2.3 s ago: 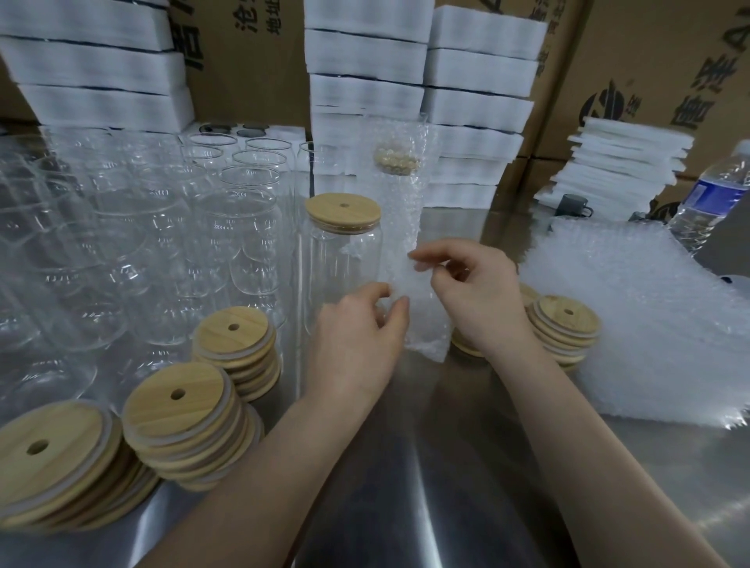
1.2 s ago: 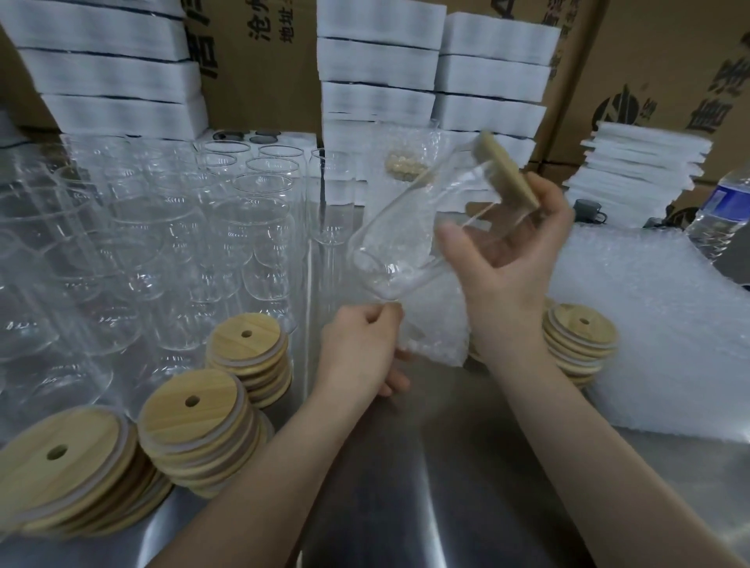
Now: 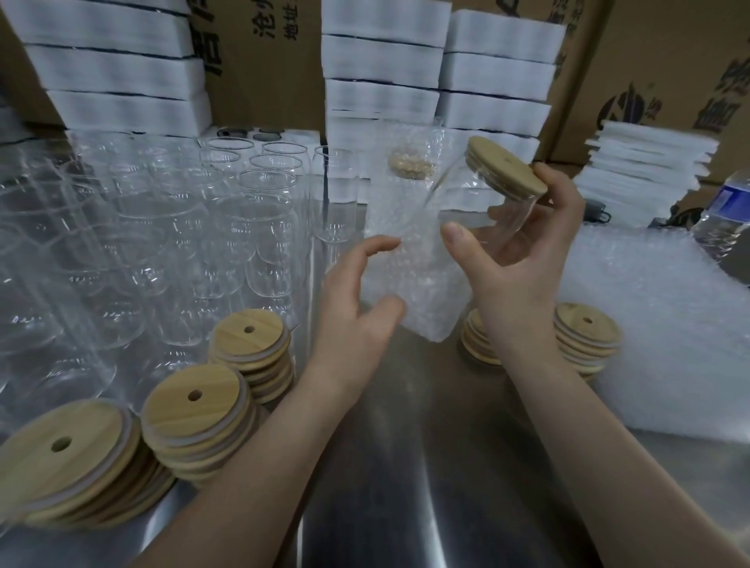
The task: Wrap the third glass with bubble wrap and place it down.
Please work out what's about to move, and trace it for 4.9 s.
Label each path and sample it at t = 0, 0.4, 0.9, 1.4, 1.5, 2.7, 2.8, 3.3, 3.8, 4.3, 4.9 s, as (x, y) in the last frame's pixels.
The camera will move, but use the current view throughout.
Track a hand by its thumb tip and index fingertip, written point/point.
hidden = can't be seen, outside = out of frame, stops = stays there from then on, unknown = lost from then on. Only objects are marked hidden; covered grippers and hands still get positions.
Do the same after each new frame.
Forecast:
glass with wooden lid: (457, 228) (424, 234) (418, 233) (421, 231) (414, 235) (408, 286) (408, 286) (405, 288) (395, 292) stops
bubble wrap bag: (420, 281) (389, 267) (391, 253) (392, 251) (385, 252) (411, 280) (411, 281) (405, 282) (396, 286) (396, 286) (394, 302)
left hand: (400, 301)/(406, 246) (438, 301)/(374, 220) (455, 298)/(354, 192) (419, 296)/(354, 230) (424, 293)/(362, 227) (436, 305)/(397, 250) (442, 307)/(391, 246) (377, 277)/(383, 257) (345, 237)/(349, 219) (372, 228)/(362, 212) (343, 245)/(349, 231)
right hand: (451, 221)/(531, 173) (408, 252)/(483, 192) (395, 258)/(480, 188) (396, 254)/(491, 192) (387, 265)/(479, 197) (504, 209)/(491, 181) (504, 216)/(500, 176) (452, 242)/(425, 220) (451, 232)/(458, 232) (456, 225)/(451, 218) (450, 244)/(457, 236)

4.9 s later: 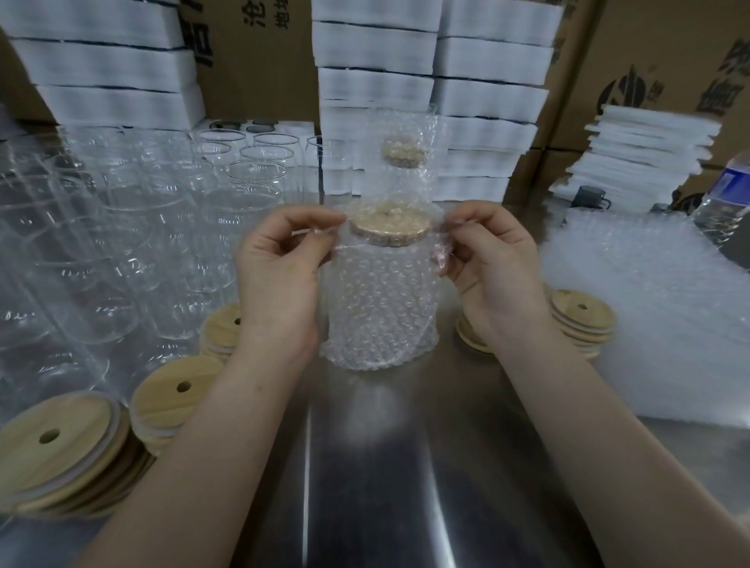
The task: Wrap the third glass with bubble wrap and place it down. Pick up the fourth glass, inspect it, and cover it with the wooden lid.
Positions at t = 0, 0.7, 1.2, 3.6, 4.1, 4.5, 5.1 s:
glass with wooden lid: (384, 281) (392, 275) (411, 271) hidden (444, 181) stops
bubble wrap bag: (384, 290) (393, 284) (406, 281) hidden (448, 194) stops
clear drinking glass: (325, 178) (325, 178) (325, 178) (325, 178) (325, 178) (319, 182) (353, 219)
left hand: (333, 234)/(336, 219) (356, 262)/(354, 207) (368, 277)/(390, 259) (386, 312)/(405, 310) (384, 307)/(405, 307) (380, 309)/(399, 310) (388, 287)/(330, 240)
right hand: (441, 231)/(446, 222) (413, 217)/(417, 219) (388, 217)/(409, 211) unknown

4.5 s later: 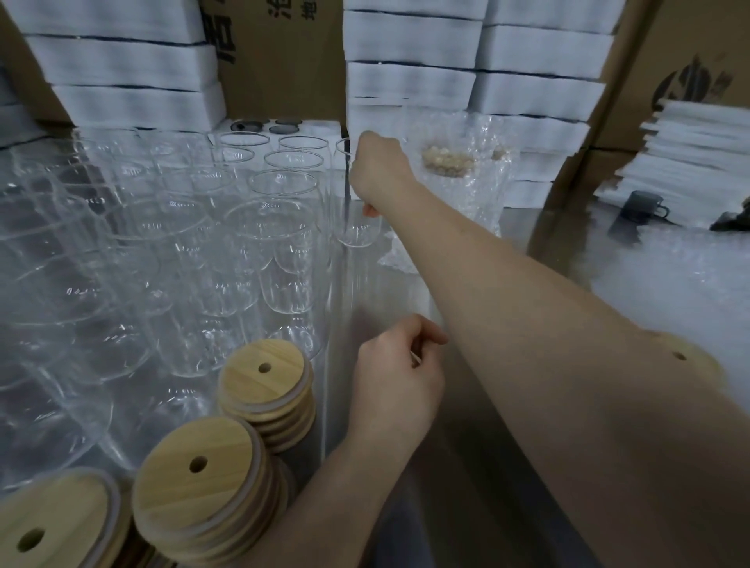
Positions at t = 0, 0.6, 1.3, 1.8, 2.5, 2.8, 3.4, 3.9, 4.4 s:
clear drinking glass: (356, 197) (419, 260) (428, 294) (458, 292) (462, 296) (453, 294) (452, 290) (451, 290) (463, 283)
left hand: (423, 345)/(447, 349) (435, 322)/(368, 265) (450, 307)/(388, 273) (431, 289)/(390, 264) (446, 288)/(418, 273) (474, 308)/(415, 263) (428, 281)/(433, 272) (496, 305)/(420, 260) (471, 317)/(425, 259)
right hand: (370, 170)/(359, 160) (451, 174)/(432, 195) (478, 269)/(438, 269) (453, 305)/(456, 270) (457, 294)/(486, 247) (480, 276)/(481, 234) (515, 266)/(460, 231) (495, 267)/(467, 243) (509, 265)/(447, 257)

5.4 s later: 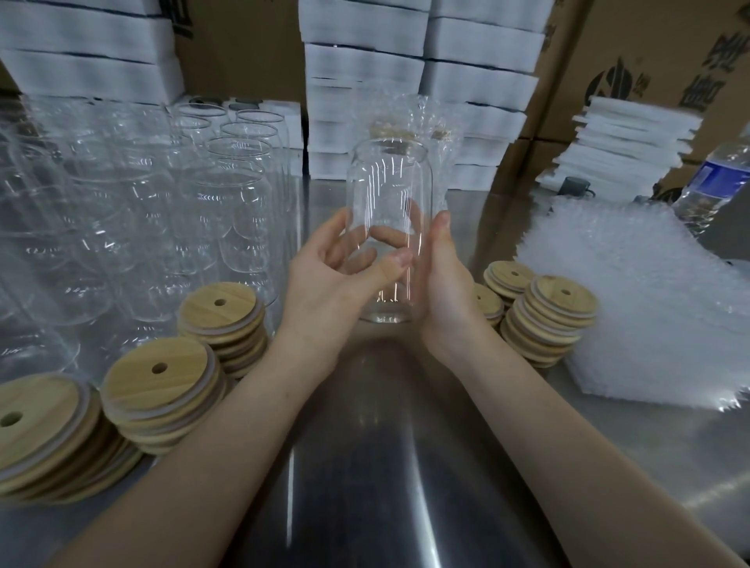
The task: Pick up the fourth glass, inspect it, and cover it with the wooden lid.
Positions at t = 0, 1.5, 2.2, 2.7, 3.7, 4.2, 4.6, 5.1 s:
clear drinking glass: (389, 230) (383, 242) (380, 234) (375, 235) (390, 260) (395, 251) (407, 252) (394, 248)
left hand: (409, 263)/(355, 211) (390, 252)/(377, 222) (411, 289)/(356, 195) (406, 290)/(355, 199) (394, 298)/(370, 214) (410, 311)/(383, 215) (436, 321)/(390, 219) (343, 200)/(430, 248)
right hand: (440, 211)/(403, 195) (423, 212)/(406, 191) (444, 201)/(402, 179) (417, 207)/(400, 183) (380, 288)/(385, 218) (429, 237)/(406, 192) (477, 174)/(427, 174) (429, 208)/(412, 183)

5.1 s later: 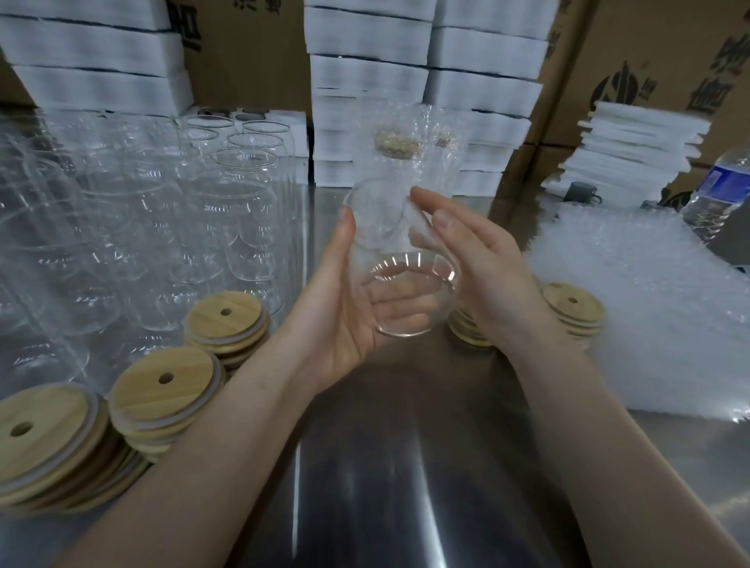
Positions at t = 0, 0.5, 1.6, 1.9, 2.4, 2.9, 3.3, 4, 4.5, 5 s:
clear drinking glass: (398, 258) (384, 260) (386, 271) (380, 267) (364, 255) (379, 266) (380, 272) (374, 253) (354, 253) (343, 249)
round wooden lid: hidden hidden hidden hidden hidden hidden hidden (462, 300) (443, 285) (425, 262)
left hand: (347, 211)/(434, 258) (350, 230)/(420, 252) (340, 232)/(407, 252) (330, 234)/(401, 245) (323, 226)/(393, 242) (330, 230)/(402, 249) (331, 230)/(404, 255) (404, 278)/(339, 214) (386, 275)/(321, 218) (373, 270)/(298, 218)
right hand: (433, 217)/(416, 193) (420, 223)/(398, 220) (359, 252)/(399, 223) (404, 221)/(391, 221) (351, 293)/(366, 206) (408, 219)/(391, 220) (430, 219)/(402, 223) (462, 306)/(457, 292) (423, 288)/(433, 259) (441, 233)/(400, 233)

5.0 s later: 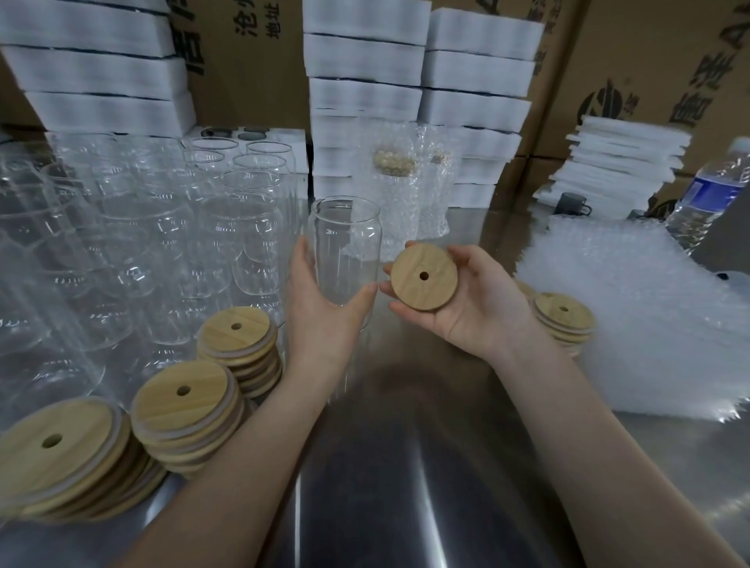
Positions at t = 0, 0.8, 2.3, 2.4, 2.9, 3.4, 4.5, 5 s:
clear drinking glass: (346, 263) (343, 262) (347, 263) (349, 264) (349, 263) (350, 264) (353, 264) (378, 270)
round wooden lid: (424, 276) (420, 266) (429, 251) (432, 251) (427, 277) (435, 248) (454, 246) (444, 223)
left hand: (375, 284)/(302, 235) (374, 277)/(303, 234) (373, 282)/(308, 236) (375, 282)/(309, 236) (377, 283)/(311, 236) (377, 282)/(313, 237) (388, 288)/(313, 238) (392, 314)/(350, 234)
right hand: (438, 248)/(399, 248) (399, 294)/(396, 233) (461, 210)/(394, 254) (467, 213)/(392, 261) (412, 249)/(397, 266) (420, 255)/(408, 225) (485, 212)/(436, 207) (434, 227)/(442, 182)

